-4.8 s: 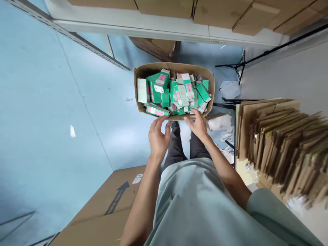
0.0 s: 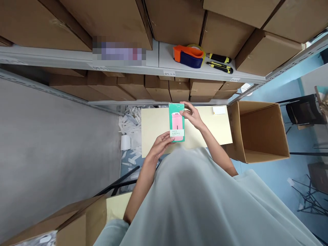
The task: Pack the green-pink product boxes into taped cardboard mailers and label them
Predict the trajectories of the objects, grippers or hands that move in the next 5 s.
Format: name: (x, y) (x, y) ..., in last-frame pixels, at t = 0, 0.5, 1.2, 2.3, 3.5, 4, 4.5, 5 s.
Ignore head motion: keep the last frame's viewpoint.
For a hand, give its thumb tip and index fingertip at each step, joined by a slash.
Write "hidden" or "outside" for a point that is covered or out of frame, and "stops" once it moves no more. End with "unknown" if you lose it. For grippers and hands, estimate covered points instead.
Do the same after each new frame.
left hand: (175, 137)/(174, 132) (180, 136)/(169, 130) (176, 135)/(169, 130) (178, 135)/(168, 128) (181, 136)/(169, 130) (168, 133)/(178, 137) (175, 137)/(173, 132) (161, 128)/(170, 131)
right hand: (180, 111)/(179, 103) (175, 113)/(181, 102) (175, 116)/(184, 101) (174, 118)/(185, 103) (171, 119)/(183, 101) (180, 118)/(183, 105) (180, 116)/(184, 101) (178, 122)/(178, 111)

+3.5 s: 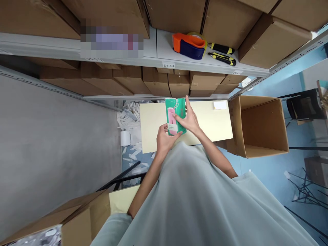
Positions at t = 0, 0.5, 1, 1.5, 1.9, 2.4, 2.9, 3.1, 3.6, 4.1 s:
green-pink product box: (176, 116) (179, 120) (177, 119) (176, 117) (170, 130) (171, 130) (179, 120) (176, 125) (176, 123) (158, 120)
left hand: (181, 131)/(169, 125) (168, 128)/(178, 132) (176, 132)/(174, 127) (161, 123)/(170, 126) (156, 110)/(170, 116) (161, 112)/(171, 117) (173, 126)/(169, 123) (174, 119)/(169, 119) (169, 128)/(173, 128) (159, 129)/(150, 124)
right hand: (172, 114)/(183, 95) (181, 112)/(184, 99) (181, 110)/(185, 95) (179, 116)/(179, 105) (171, 148)/(168, 146) (170, 147)/(169, 143) (184, 106)/(186, 111) (178, 120)/(179, 130) (182, 109)/(182, 109) (157, 118)/(164, 108)

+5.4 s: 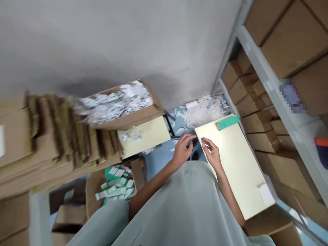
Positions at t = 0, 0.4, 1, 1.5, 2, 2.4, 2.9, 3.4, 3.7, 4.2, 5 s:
cardboard mailer with white label: (10, 137) (10, 137) (10, 137) outside (52, 116) (192, 153) (234, 167) (237, 166) (240, 169) (244, 164) (244, 164)
left hand: (191, 141)/(197, 137) (131, 177)/(133, 168) outside outside outside (160, 165)/(165, 152) (228, 155)/(226, 149) (228, 152)/(229, 150) (236, 153)/(235, 150) (232, 150)/(233, 149) (233, 154)/(241, 144)
right hand: (202, 144)/(200, 139) (145, 173)/(144, 168) (3, 163)/(25, 165) outside (68, 189)/(102, 168) (233, 203)/(239, 189) (252, 203)/(251, 197) (245, 190)/(245, 188) (244, 191)/(242, 192) (250, 187)/(248, 183) (245, 179)/(255, 175)

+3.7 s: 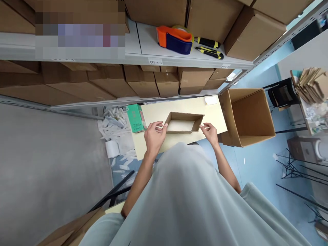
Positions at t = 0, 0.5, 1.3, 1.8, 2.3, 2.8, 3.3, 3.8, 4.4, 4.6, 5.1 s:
cardboard mailer with white label: (183, 123) (180, 118) (180, 118) (179, 119) (179, 118) (172, 117) stops
orange and blue tape dispenser: (175, 40) (175, 40) (175, 40) (175, 40) (175, 40) (175, 40) (169, 35) (177, 62) (168, 102) (168, 108) (173, 108)
left hand: (165, 125)/(163, 124) (163, 127)/(163, 124) (169, 125)/(160, 113) (166, 123)/(166, 123) (164, 121)/(165, 122) (164, 101)/(167, 102) (172, 55)/(177, 55) (171, 84)/(170, 81) (150, 118)/(152, 113) (135, 116)/(130, 101) (143, 125)/(154, 124)
right hand: (200, 125)/(202, 125) (199, 118)/(197, 117) (194, 118)/(193, 107) (195, 116)/(193, 116) (195, 114)/(192, 115) (192, 93)/(191, 93) (176, 45)/(175, 34) (174, 67)/(172, 68) (166, 117)/(167, 109) (172, 123)/(173, 115) (183, 116)/(179, 115)

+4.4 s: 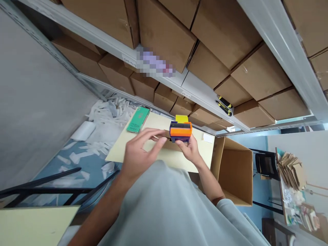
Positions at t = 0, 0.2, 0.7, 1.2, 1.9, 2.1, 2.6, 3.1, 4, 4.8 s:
cardboard mailer with white label: (165, 135) (165, 135) (165, 135) (165, 135) (165, 135) (165, 135) (165, 135) (172, 127) (184, 140) (184, 138)
orange and blue tape dispenser: (180, 130) (178, 134) (186, 138) (183, 143) (182, 149) (186, 145) (183, 140) (183, 140) (198, 147) (209, 148)
left hand: (165, 137)/(167, 134) (159, 133)/(163, 122) (161, 142)/(170, 145) (159, 146)/(162, 150) (158, 140)/(155, 143) (152, 136)/(149, 139) (155, 137)/(151, 138) (162, 137)/(160, 138) (161, 140)/(159, 139) (165, 137)/(164, 135)
right hand: (173, 140)/(175, 134) (173, 147)/(177, 140) (185, 146)/(183, 143) (180, 155)/(180, 148) (182, 154)/(189, 154) (185, 149)/(191, 150) (181, 143)/(188, 146) (181, 144)/(188, 146) (195, 151)/(200, 153) (207, 151)/(212, 153)

